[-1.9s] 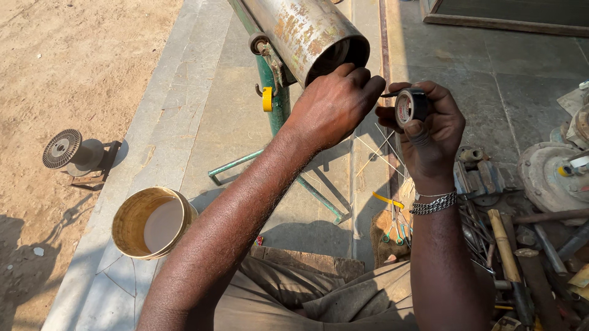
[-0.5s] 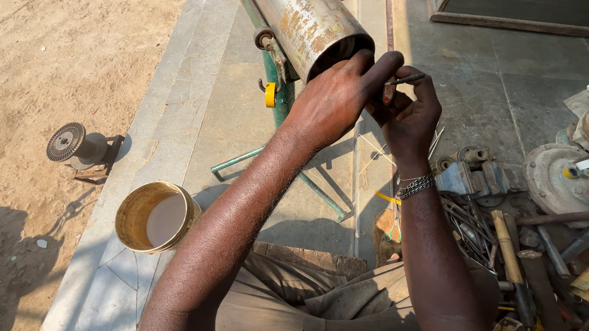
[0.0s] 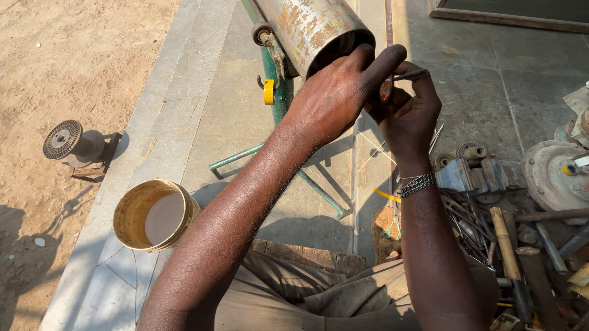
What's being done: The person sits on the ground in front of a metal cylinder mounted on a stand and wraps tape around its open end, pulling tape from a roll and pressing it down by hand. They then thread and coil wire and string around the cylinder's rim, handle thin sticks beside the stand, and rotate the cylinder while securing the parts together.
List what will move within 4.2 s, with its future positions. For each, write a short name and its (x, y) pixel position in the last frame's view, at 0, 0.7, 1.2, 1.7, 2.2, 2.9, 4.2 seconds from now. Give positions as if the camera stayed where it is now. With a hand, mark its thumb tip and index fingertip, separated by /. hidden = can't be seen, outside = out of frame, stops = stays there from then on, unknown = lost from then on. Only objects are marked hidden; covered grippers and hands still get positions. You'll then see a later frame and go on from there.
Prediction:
black electrical tape roll: (384, 89) (388, 89) (390, 94) (397, 100) (379, 90) (396, 63) (380, 121)
wire lead with black taped tip: (410, 75) (406, 75) (407, 77) (411, 81) (395, 78) (403, 83) (387, 101)
left hand: (367, 85)/(396, 46) (365, 85)/(391, 47) (368, 91)/(371, 83) (362, 93)/(376, 82) (362, 93)/(379, 75) (368, 95)/(382, 80) (359, 101)/(371, 94)
right hand: (368, 95)/(389, 69) (370, 102)/(398, 70) (373, 107)/(398, 78) (384, 125)/(455, 83) (377, 107)/(425, 66) (375, 84)/(430, 43) (380, 110)/(397, 102)

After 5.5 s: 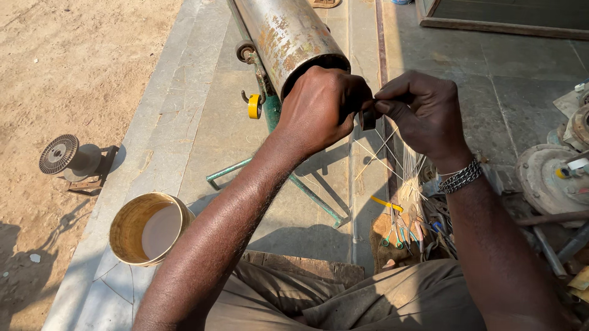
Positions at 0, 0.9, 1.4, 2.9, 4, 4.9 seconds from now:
black electrical tape roll: (367, 116) (397, 100) (379, 113) (368, 106) (379, 123) (372, 119)
large metal cylinder: (291, 41) (294, 40) (289, 36) (288, 44) (282, 51) (285, 45)
wire lead with black taped tip: (372, 101) hidden hidden (381, 92) hidden hidden
left hand: (353, 107)/(365, 99) (353, 112)/(366, 97) (354, 116)/(365, 102) (353, 108)/(368, 85) (352, 110)/(364, 91) (361, 110)/(364, 92)
right hand: (376, 105)/(380, 100) (376, 124)/(415, 85) (370, 80)/(359, 99) (367, 115)/(404, 83) (382, 139)/(415, 100) (356, 129)/(406, 94)

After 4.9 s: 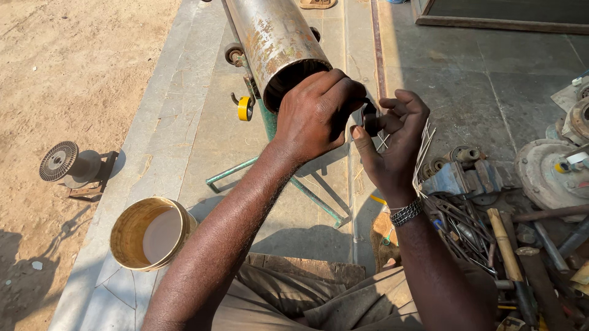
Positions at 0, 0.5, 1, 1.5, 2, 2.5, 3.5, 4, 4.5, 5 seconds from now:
black electrical tape roll: (368, 118) (387, 76) (366, 104) (353, 113) (358, 115) (349, 118) (357, 106) (375, 69) (360, 120) (350, 114)
large metal cylinder: (276, 46) (263, 12) stops
left hand: (356, 109)/(358, 91) (357, 110)/(359, 94) (354, 100)/(357, 90) (355, 98)/(357, 89) (346, 126)/(365, 94) (332, 118)/(350, 89) (351, 94)/(365, 89) (374, 96)/(392, 36) (349, 150)/(390, 67) (351, 117)/(355, 87)
right hand: (353, 128)/(401, 93) (386, 81)/(407, 55) (379, 93)/(373, 86) (371, 108)/(370, 93) (371, 98)/(376, 94) (362, 109)/(366, 105) (370, 105)/(373, 105) (371, 99)/(376, 103) (374, 93)/(379, 91) (363, 101)/(368, 94)

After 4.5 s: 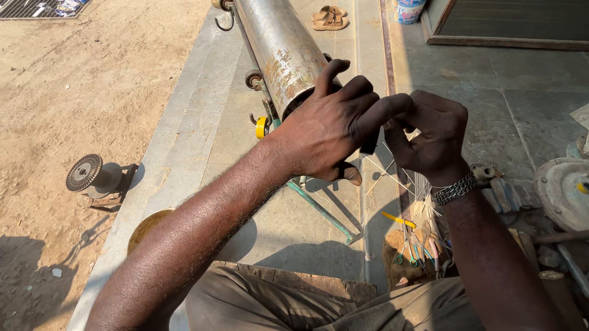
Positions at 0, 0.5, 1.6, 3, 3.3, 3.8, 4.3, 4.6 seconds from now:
black electrical tape roll: (370, 139) (359, 133) hidden (385, 139) hidden hidden hidden hidden
left hand: (359, 167)/(398, 90) (361, 136)/(365, 108) (387, 110)/(390, 83) (383, 135)/(395, 110) (385, 139)/(389, 109) (384, 117)/(397, 86) (370, 137)/(397, 111) (355, 144)/(363, 125)
right hand: (383, 114)/(388, 112) (373, 121)/(377, 114) (375, 128)/(382, 130) (401, 120)/(406, 115) (398, 115)/(391, 107) (374, 139)/(377, 132) (382, 130)/(381, 126) (379, 128)/(381, 123)

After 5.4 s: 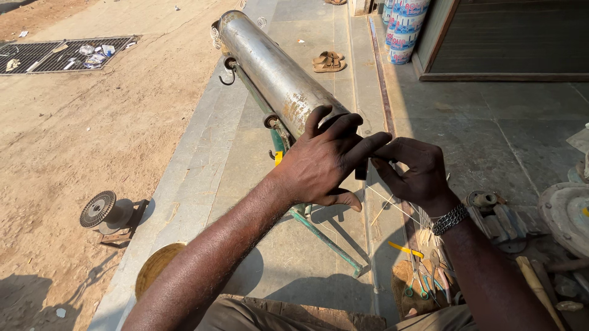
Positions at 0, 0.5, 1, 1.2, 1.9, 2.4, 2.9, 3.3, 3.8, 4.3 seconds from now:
black electrical tape roll: (362, 167) (350, 157) (364, 144) (358, 152) (364, 151) (369, 150) (382, 159) (396, 138) (389, 137) (384, 162)
large metal cylinder: (280, 77) (280, 77) (280, 77) (280, 77) (283, 73) (282, 71) (285, 78) (286, 78) (286, 78) (290, 84)
wire lead with black taped tip: (369, 156) (369, 156) (367, 163) (365, 168) (383, 148) (391, 141) (402, 147) hidden hidden hidden
left hand: (355, 193)/(379, 136) (352, 168)/(348, 133) (348, 149)/(369, 132) (354, 172)/(365, 143) (363, 153)/(370, 150) (365, 146)/(370, 140) (372, 143)/(373, 148) (381, 140)/(379, 138) (367, 149)/(369, 148) (360, 145)/(369, 141)
right hand: (376, 159)/(376, 154) (375, 161)/(373, 152) (371, 168)/(370, 161) (369, 171)/(367, 165) (390, 148)/(389, 142) (355, 167)/(420, 132) (369, 181)/(438, 142) (382, 155)/(452, 114) (371, 155)/(398, 132) (372, 129)/(371, 150)

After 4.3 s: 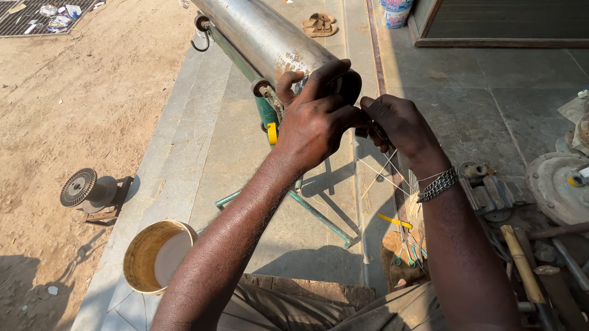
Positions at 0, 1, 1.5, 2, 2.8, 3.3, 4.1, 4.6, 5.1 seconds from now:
black electrical tape roll: (378, 134) (360, 136) (325, 297) (338, 99) hidden hidden hidden hidden hidden
large metal cylinder: (276, 46) (265, 34) (263, 38) (264, 40) (262, 40) (263, 39) (275, 53) (265, 56) (257, 44)
wire lead with black taped tip: hidden (362, 124) (348, 101) (346, 127) (319, 148) (320, 145) (304, 159) stops
left hand: (354, 116)/(364, 112) (340, 130)/(341, 119) (332, 116)/(332, 109) (322, 138)/(321, 127) (324, 146)/(325, 138) (326, 138)/(323, 136) (301, 129)/(310, 81) (308, 83)/(324, 83) (292, 77)/(285, 101)
right hand: (366, 99)/(364, 122) (346, 143)/(344, 123) (329, 284)/(317, 261) (323, 112)/(326, 87) (337, 148)/(335, 140) (347, 138)/(344, 130) (358, 130)/(361, 124) (320, 114)/(321, 124) (319, 168)/(309, 156)

